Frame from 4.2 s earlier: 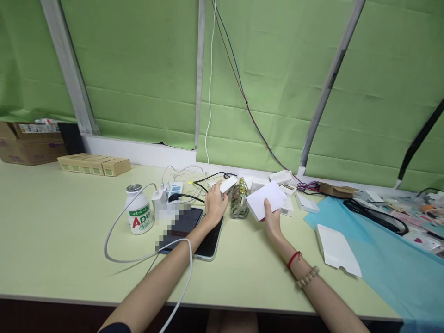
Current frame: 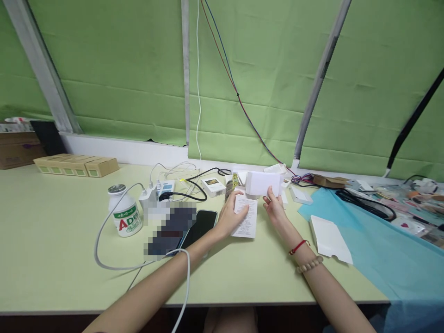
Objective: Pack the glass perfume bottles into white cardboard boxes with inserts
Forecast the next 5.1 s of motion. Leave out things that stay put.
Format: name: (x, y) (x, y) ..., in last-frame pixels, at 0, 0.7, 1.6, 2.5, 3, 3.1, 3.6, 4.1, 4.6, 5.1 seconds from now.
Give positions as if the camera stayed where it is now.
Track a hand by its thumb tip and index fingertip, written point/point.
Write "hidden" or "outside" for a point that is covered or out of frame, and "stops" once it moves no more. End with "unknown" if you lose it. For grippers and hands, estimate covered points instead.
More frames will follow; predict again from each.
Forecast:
white cardboard insert: (263, 184) (259, 185) (260, 184) (264, 187) (266, 193) (265, 193) (264, 192) (266, 193) (267, 197) (245, 188)
left hand: (248, 206)/(243, 196) (248, 207)/(244, 197) (251, 208)/(235, 190) (250, 205)/(248, 192) (254, 211)/(254, 199) (253, 211)/(249, 198) (250, 207)/(241, 194) (254, 211)/(251, 197) (256, 213)/(250, 204) (239, 198)/(231, 185)
right hand: (268, 186)/(269, 187) (263, 188)/(265, 187) (268, 192)/(277, 180) (264, 191)/(284, 178) (267, 187)/(282, 184) (267, 187)/(281, 185) (265, 189)/(281, 184) (264, 189)/(285, 182) (261, 193)/(277, 183) (248, 199)/(264, 182)

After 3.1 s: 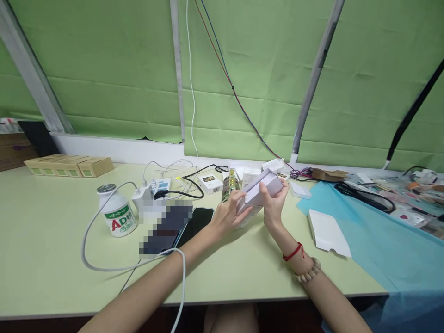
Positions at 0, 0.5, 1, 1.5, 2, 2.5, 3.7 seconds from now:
white cardboard insert: (261, 189) (260, 188) (262, 189) (263, 193) (241, 184) (241, 188) (242, 194)
left hand: (249, 207)/(245, 194) (246, 203)/(237, 191) (250, 207)/(247, 194) (252, 210)/(246, 200) (235, 195)/(226, 182) (233, 194)/(229, 181) (235, 194)/(234, 196)
right hand: (262, 183)/(278, 180) (260, 184)/(278, 179) (260, 185)/(281, 177) (257, 189)/(274, 178) (244, 195)/(260, 178) (240, 200)/(250, 181) (242, 200)/(247, 196)

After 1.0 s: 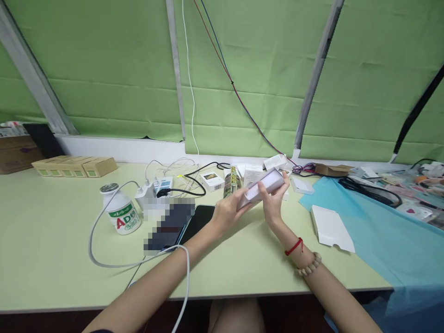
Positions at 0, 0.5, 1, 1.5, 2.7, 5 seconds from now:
white printed cardboard box: (248, 205) (248, 207) (242, 209) (243, 212) (244, 211) (237, 249)
white cardboard insert: (263, 186) (264, 190) (241, 181) (243, 185) (244, 191) hidden
left hand: (251, 204)/(248, 191) (253, 206)/(247, 197) (236, 192)/(227, 179) (234, 191)/(230, 178) (236, 191)/(235, 193) (266, 220)/(264, 246)
right hand: (261, 182)/(283, 173) (258, 185)/(275, 174) (245, 192)/(261, 174) (241, 197)/(251, 178) (243, 197)/(248, 193) (239, 206)/(242, 194)

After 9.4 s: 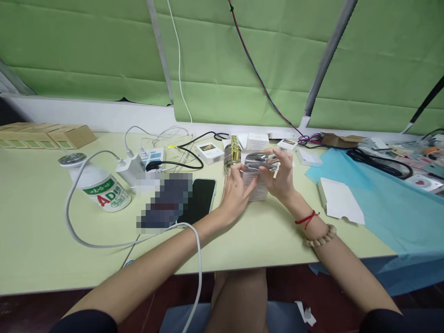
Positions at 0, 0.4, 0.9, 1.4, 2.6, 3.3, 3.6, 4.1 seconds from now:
white printed cardboard box: (255, 185) (257, 187) (258, 187) (256, 184) (257, 182) (242, 171) stops
left hand: (255, 176)/(245, 171) (255, 177)/(244, 171) (254, 177)/(248, 167) (250, 178)/(246, 167) (252, 178)/(246, 168) (240, 167)/(241, 151) (238, 167)/(236, 148) (237, 168)/(237, 153)
right hand: (260, 166)/(269, 150) (263, 164)/(274, 140) (258, 163)/(259, 156) (260, 166)/(261, 166) (261, 166)/(264, 177) (259, 162)/(254, 159) (261, 160)/(255, 150) (257, 162)/(253, 157)

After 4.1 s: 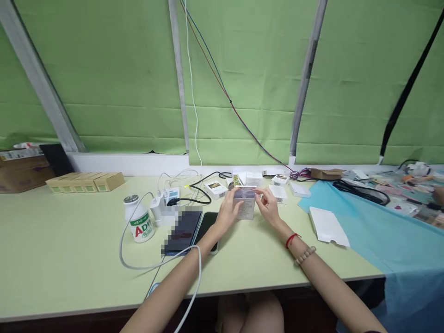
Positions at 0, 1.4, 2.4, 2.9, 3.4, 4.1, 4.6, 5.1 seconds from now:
left hand: (241, 200)/(240, 189) (234, 188)/(235, 186) (235, 187)/(236, 191) (241, 193)/(239, 190) (238, 191)/(242, 186) (239, 195)/(244, 192) (245, 199)/(245, 200) (246, 202)/(249, 200)

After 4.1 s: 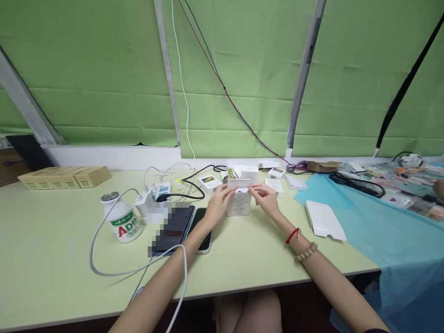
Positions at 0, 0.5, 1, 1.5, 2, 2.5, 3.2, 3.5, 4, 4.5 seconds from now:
white printed cardboard box: (239, 199) (244, 200) (245, 200) (246, 200) (246, 201) (245, 200) (245, 199) (249, 198) (255, 193) (251, 185)
left hand: (233, 191)/(238, 188) (239, 195)/(239, 196) (240, 198)/(243, 196) (241, 198)/(245, 192) (242, 200)/(243, 193) (244, 204)/(244, 191) (238, 204)/(237, 188) (239, 207)/(239, 190) (262, 235)/(268, 228) (262, 235)/(266, 229)
right hand: (250, 188)/(249, 193) (255, 184)/(251, 180) (255, 185)/(249, 187) (254, 187)/(247, 186) (252, 189)/(247, 187) (250, 191)/(246, 192) (243, 198)/(244, 191) (251, 195)/(254, 187) (259, 197)/(260, 185) (252, 196)/(257, 183)

